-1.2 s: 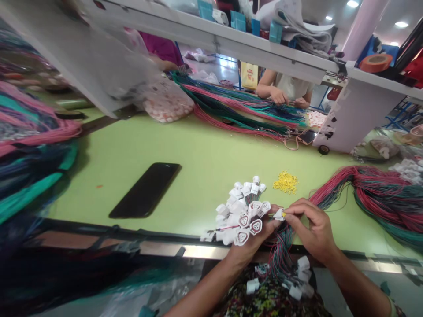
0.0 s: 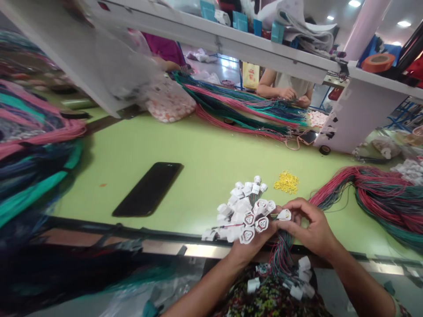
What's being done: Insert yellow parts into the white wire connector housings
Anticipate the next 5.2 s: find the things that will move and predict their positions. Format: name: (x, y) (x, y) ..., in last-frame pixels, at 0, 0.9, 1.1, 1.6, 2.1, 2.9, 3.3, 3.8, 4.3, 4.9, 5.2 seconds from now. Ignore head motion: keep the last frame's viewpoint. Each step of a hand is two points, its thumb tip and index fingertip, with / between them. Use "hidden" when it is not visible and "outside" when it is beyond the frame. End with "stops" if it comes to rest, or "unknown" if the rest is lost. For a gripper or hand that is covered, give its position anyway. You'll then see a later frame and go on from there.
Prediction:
bunch of wires with white connectors: (246, 215) (247, 217) (244, 212) (245, 209) (243, 207) (242, 207) (242, 208) (242, 208) (242, 210) stops
small yellow insert: hidden hidden hidden hidden hidden hidden hidden hidden (287, 199) (284, 212) (283, 212)
left hand: (280, 221)/(278, 212) (279, 218)/(283, 231) (273, 208)/(281, 206) (281, 205)/(288, 214) (280, 208)/(279, 203) (276, 207)/(276, 203) stops
right hand: (281, 222)/(283, 211) (286, 212)/(284, 206) (294, 203)/(292, 199) (291, 203)/(292, 202) (305, 185)/(301, 187) (295, 198)/(295, 199) (291, 200)/(288, 203) (288, 202)/(291, 206) (288, 200)/(286, 202) (290, 213)/(281, 214) (290, 214)/(281, 216)

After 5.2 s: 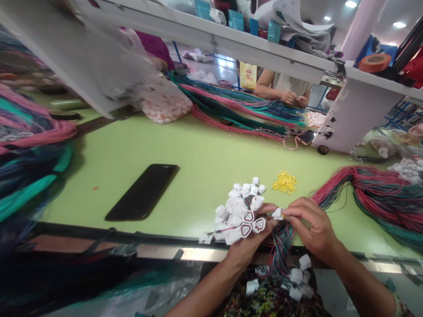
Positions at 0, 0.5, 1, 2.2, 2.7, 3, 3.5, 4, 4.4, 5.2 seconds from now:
small yellow insert: hidden hidden hidden hidden hidden hidden hidden hidden (289, 198) (284, 208)
right hand: (288, 215)/(280, 217) (284, 216)/(283, 212) (283, 216)/(282, 213) (288, 251)/(289, 239) (292, 225)/(291, 223) (297, 209)/(293, 210) (294, 195)/(292, 196) (296, 195)/(292, 197) (294, 201)/(289, 203) (286, 208)/(284, 211)

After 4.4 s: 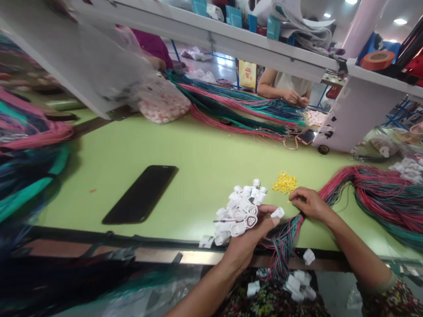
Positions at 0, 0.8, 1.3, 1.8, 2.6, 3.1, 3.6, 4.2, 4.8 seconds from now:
bunch of wires with white connectors: (239, 213) (239, 212) (240, 216) (242, 220) (245, 224) (242, 215) (251, 228) (254, 228) (247, 220)
small yellow insert: (290, 199) (285, 209) (285, 214) (284, 217) hidden hidden hidden hidden hidden
left hand: (278, 218)/(275, 213) (278, 217)/(275, 212) (279, 221)/(277, 213) (280, 222)/(280, 215) (282, 225)/(280, 216) (276, 215)/(280, 208) (296, 229)/(291, 230) (296, 252)/(295, 240) (286, 230)/(286, 223)
right hand: (295, 201)/(290, 203) (287, 209)/(285, 212) (290, 215)/(285, 217) (289, 218)/(283, 220) (286, 220)/(286, 215) (314, 265)/(307, 268) (292, 223)/(291, 208) (297, 239)/(293, 232) (288, 196)/(290, 197)

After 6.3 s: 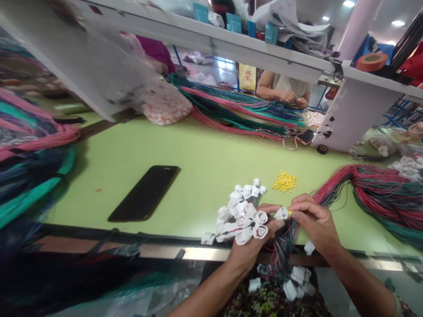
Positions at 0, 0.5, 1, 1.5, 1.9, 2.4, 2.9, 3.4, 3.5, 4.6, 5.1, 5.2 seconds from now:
bunch of wires with white connectors: (244, 217) (246, 221) (247, 223) (247, 224) (248, 225) (248, 224) (250, 221) (252, 218) (254, 219) (242, 213) (240, 212) (238, 212)
right hand: (291, 213)/(290, 212) (289, 219)/(287, 217) (288, 217)/(288, 213) (289, 217)/(289, 219) (289, 218)/(292, 215) (287, 218)/(287, 213) (315, 266)/(309, 269) (291, 232)/(287, 220) (281, 227)/(276, 218) (295, 196)/(292, 196) (288, 195)/(287, 197) (287, 200)/(286, 200)

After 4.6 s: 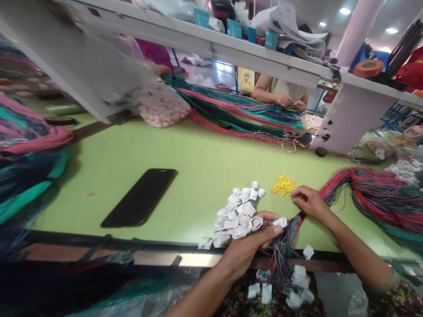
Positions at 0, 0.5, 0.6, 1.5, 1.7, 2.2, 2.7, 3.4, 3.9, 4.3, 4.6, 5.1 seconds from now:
small yellow insert: hidden hidden (286, 203) (284, 212) (284, 212) (283, 213) (285, 215) (288, 217) stops
left hand: (283, 226)/(280, 223) (279, 220)/(276, 220) (277, 216)/(275, 216) (279, 215)/(278, 217) (278, 215)/(277, 216) (278, 215)/(277, 218) (278, 216)/(278, 219) (280, 221)/(277, 214) (279, 223)/(278, 218) (278, 219)/(278, 217) (280, 220)/(279, 219) (280, 225)/(278, 219)
right hand: (294, 199)/(291, 199) (287, 198)/(286, 200) (286, 203)/(285, 204) (287, 213)/(286, 214) (288, 214)/(284, 215) (287, 214)/(283, 216) (286, 215)/(280, 217) (289, 220)/(289, 218) stops

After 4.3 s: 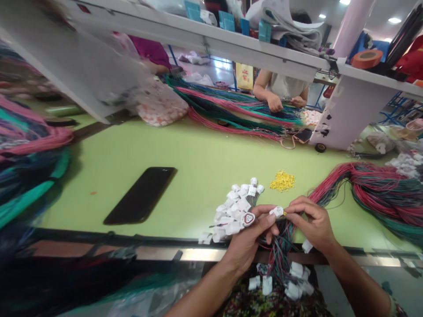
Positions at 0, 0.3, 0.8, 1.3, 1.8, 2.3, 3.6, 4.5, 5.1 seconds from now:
bunch of wires with white connectors: (237, 212) (237, 212) (237, 214) (237, 213) (236, 216) (235, 221) (238, 216) (252, 212) (246, 215)
left hand: (275, 214)/(276, 212) (277, 215)/(278, 214) (278, 220)/(276, 215) (277, 220)/(276, 215) (279, 227)/(273, 216) (277, 227)/(276, 218) (279, 216)/(280, 209) (285, 219)/(284, 210) (291, 230)/(291, 223)
right hand: (287, 214)/(285, 215) (285, 214)/(284, 215) (288, 216)/(285, 215) (287, 214)/(286, 213) (287, 220)/(284, 220) (287, 223)/(283, 223) (292, 219)/(292, 213) (283, 237)/(284, 218) (295, 210)/(291, 207)

